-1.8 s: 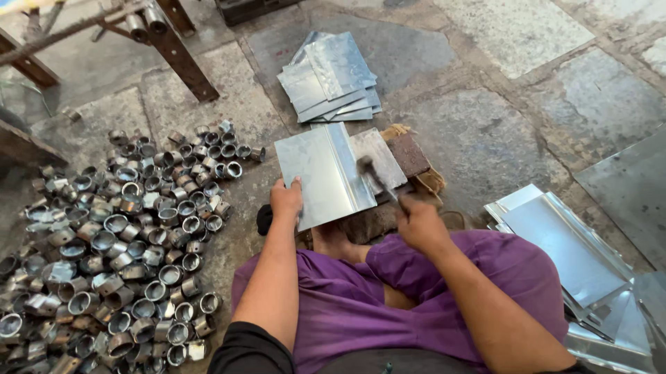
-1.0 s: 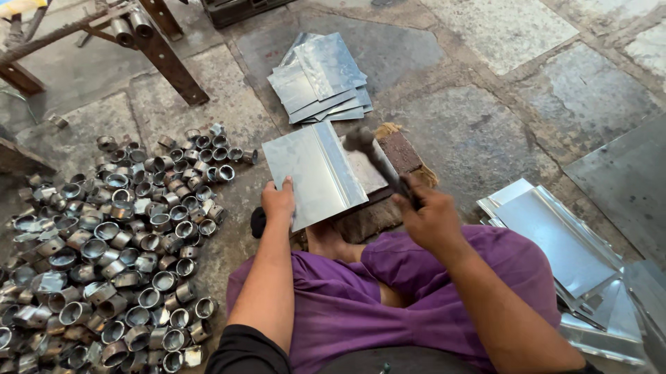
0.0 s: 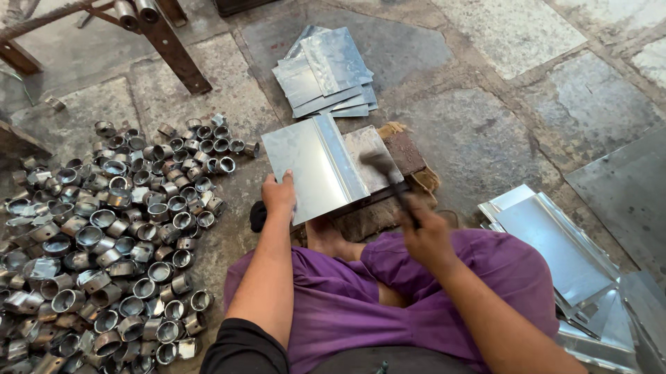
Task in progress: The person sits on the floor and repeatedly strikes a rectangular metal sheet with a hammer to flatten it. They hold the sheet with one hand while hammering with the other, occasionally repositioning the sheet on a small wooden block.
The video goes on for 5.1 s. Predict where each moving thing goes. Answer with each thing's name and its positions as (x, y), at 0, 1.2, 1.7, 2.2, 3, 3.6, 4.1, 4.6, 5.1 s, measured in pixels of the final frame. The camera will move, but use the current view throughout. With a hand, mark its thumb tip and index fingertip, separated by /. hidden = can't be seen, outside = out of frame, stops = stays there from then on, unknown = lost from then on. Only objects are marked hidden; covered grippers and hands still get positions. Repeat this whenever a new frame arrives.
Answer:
rectangular metal sheet: (314, 168) (306, 166) (299, 139) (315, 131) (332, 173) (319, 152) stops
ball-peen hammer: (395, 187) (411, 198) (414, 197) (414, 194) (409, 183) (511, 207) (585, 208) (453, 145) (386, 174)
left hand: (289, 172)/(285, 176) (286, 172)/(277, 175) (284, 163)/(277, 159) (291, 166)/(287, 162) (306, 179)/(299, 180) (306, 166)/(285, 163) (307, 167)/(291, 164) stops
right hand: (402, 209)/(407, 195) (414, 211)/(413, 222) (411, 209)/(415, 218) (412, 208)/(414, 217) (414, 213)/(418, 203) (458, 207)/(459, 196) (511, 224)/(511, 190) (451, 186)/(453, 161) (402, 201)/(404, 185)

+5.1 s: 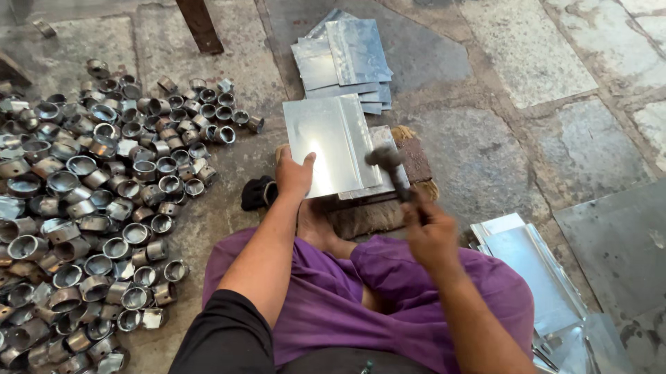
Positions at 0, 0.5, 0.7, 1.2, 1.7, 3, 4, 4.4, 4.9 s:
rectangular metal sheet: (332, 145) (334, 147) (334, 150) (335, 151) (336, 151) (337, 155) (339, 158) (338, 156) (340, 161)
ball-peen hammer: (396, 179) (381, 199) (452, 157) (387, 190) (380, 195) (387, 192) (610, 253) (437, 151) (386, 188)
right hand: (408, 208)/(412, 194) (395, 216)/(399, 203) (449, 199)/(457, 179) (397, 213)/(404, 196) (402, 213)/(406, 200) (397, 212)/(404, 191) (529, 251)/(537, 215) (435, 192)/(435, 188) (396, 210)/(403, 193)

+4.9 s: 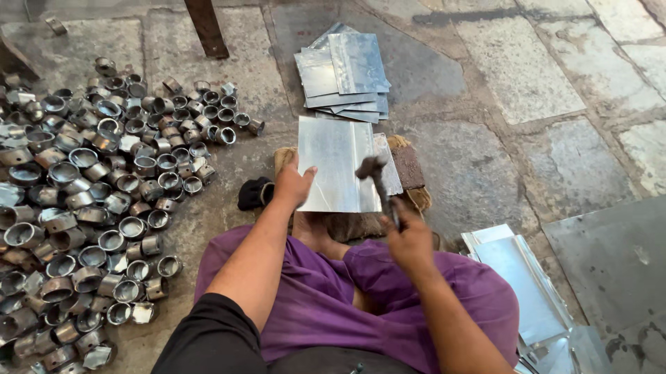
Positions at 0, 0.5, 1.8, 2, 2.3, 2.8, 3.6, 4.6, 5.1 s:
ball-peen hammer: (382, 191) (409, 199) (377, 199) (426, 161) (489, 214) (582, 212) (409, 190) (599, 189) (436, 151)
right hand: (390, 213)/(398, 198) (407, 226)/(409, 211) (392, 221)/(400, 205) (426, 198)/(431, 181) (439, 225)/(440, 218) (492, 229)/(508, 199) (413, 218)/(420, 206) (516, 226)/(525, 196) (437, 197)/(444, 176)

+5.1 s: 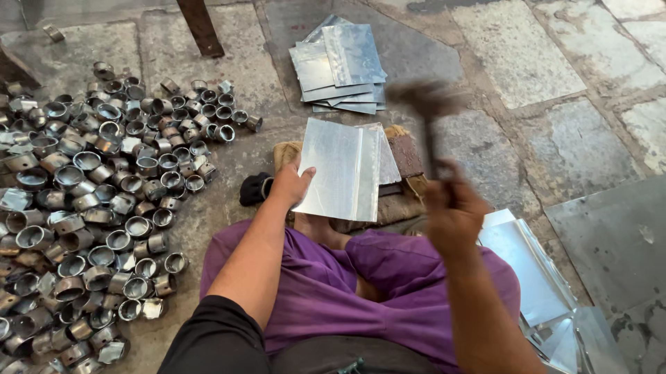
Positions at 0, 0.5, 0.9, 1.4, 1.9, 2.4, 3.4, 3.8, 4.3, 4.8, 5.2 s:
ball-peen hammer: (430, 140) (385, 174) (508, 208) (592, 184) (467, 138) (402, 164) (517, 209) (466, 131) (416, 151) (389, 169) (562, 183)
right hand: (432, 185)/(439, 165) (395, 198)/(402, 184) (456, 218)/(468, 198) (508, 221)/(515, 188) (459, 190)/(463, 167) (405, 194)/(415, 179) (460, 214)/(460, 197) (464, 184)/(467, 160) (422, 182)/(428, 173) (398, 195)/(404, 183) (478, 197)/(482, 184)

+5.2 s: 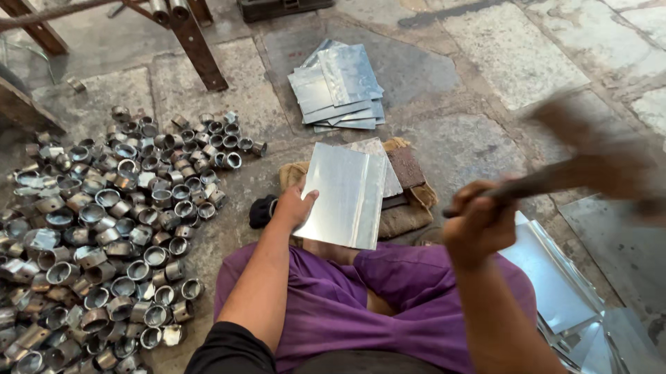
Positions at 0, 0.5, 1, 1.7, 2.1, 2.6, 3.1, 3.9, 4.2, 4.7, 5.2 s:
ball-peen hammer: (552, 177) (515, 131) (441, 120) (510, 113) (398, 163) (389, 176) (515, 175) (390, 169) (515, 110) (442, 111) (404, 142)
right hand: (470, 198)/(473, 185) (466, 191)/(483, 167) (440, 176)/(453, 155) (474, 184)/(488, 153) (410, 192)/(418, 177) (406, 200)/(413, 186) (451, 191)/(457, 183) (403, 191)/(408, 174) (464, 175)/(474, 156) (437, 170)/(452, 149) (413, 181)/(422, 163)

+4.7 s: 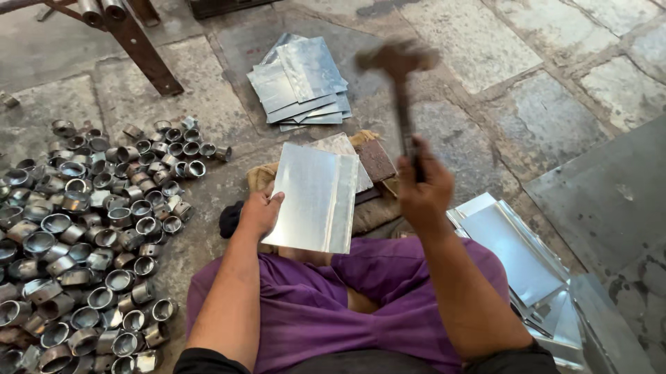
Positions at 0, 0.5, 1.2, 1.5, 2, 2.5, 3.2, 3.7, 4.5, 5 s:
rectangular metal sheet: (313, 197) (313, 196) (315, 198) (311, 199) (300, 200) (273, 187) (286, 179) (277, 164) (280, 162) (283, 165)
ball-peen hammer: (403, 102) (370, 135) (360, 165) (374, 158) (373, 157) (358, 181) (373, 169) (400, 183) (380, 169) (368, 174)
left hand: (281, 193)/(276, 182) (282, 190)/(279, 178) (283, 194)/(277, 183) (279, 197)/(278, 198) (272, 199)/(269, 190) (248, 190)/(240, 186) (251, 177)/(247, 172) (254, 170)/(247, 156) (256, 169)/(253, 150) (258, 171)/(254, 149)
right hand: (403, 162)/(416, 139) (382, 173)/(389, 155) (371, 189)/(376, 176) (379, 183)/(378, 178) (374, 184)/(379, 170) (365, 202)/(369, 190) (373, 187)/(380, 174) (386, 202)/(394, 187) (384, 200)/(393, 178) (372, 204)/(380, 185)

